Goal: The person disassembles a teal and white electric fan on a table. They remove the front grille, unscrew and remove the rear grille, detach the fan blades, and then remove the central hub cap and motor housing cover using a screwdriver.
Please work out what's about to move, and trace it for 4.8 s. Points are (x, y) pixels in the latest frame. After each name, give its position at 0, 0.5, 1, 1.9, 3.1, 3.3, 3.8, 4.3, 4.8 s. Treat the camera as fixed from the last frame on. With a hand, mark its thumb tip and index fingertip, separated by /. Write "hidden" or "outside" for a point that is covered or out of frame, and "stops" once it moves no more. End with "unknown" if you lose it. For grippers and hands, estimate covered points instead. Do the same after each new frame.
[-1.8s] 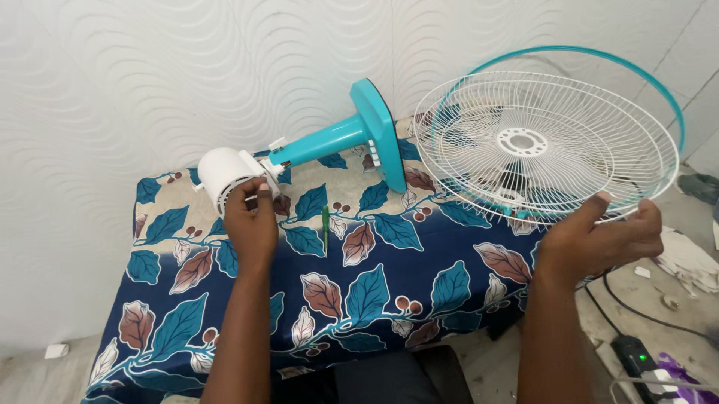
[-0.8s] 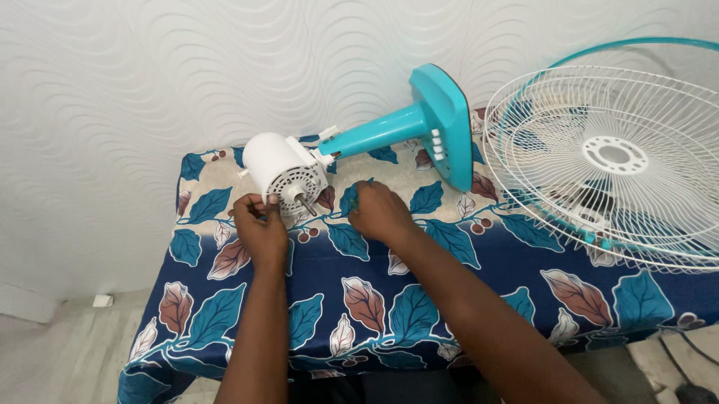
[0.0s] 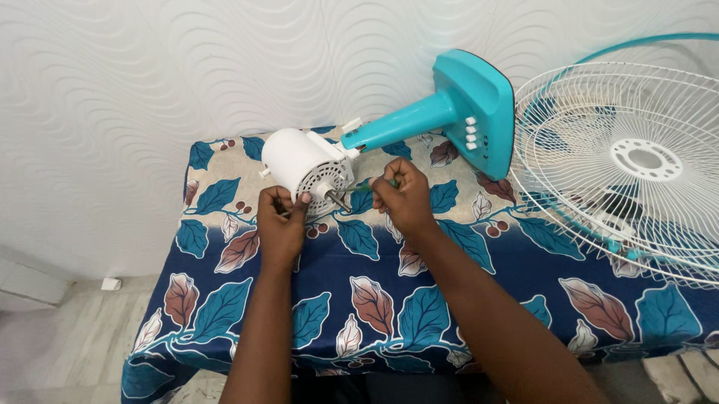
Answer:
green screwdriver: (366, 186) (349, 195) (345, 202) (336, 197) (336, 197) (335, 200) (337, 198) (335, 196) (331, 195)
right hand: (373, 181)/(386, 180) (352, 194)/(367, 198) (340, 198)/(356, 195) (334, 206)/(342, 202) (334, 203)/(339, 192) (335, 209)/(332, 196) (331, 202)/(342, 198) (330, 204)/(337, 195) (333, 203)/(334, 194)

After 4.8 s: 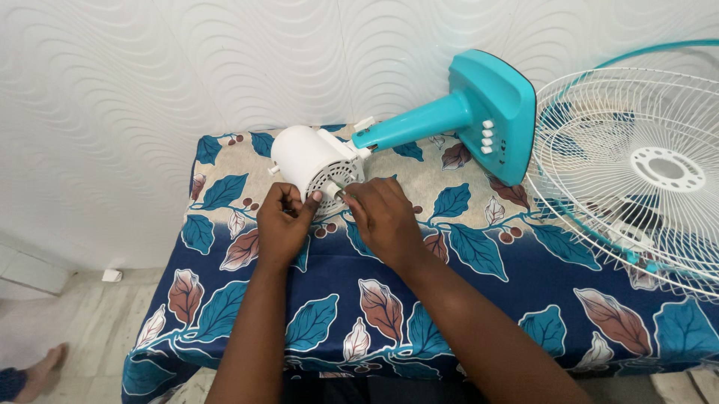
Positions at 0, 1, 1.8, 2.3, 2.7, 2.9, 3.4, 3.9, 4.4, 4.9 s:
right hand: (348, 200)/(349, 190) (350, 198)/(355, 192) (350, 197)/(352, 178) (350, 199)/(345, 180) (353, 195)/(353, 178) stops

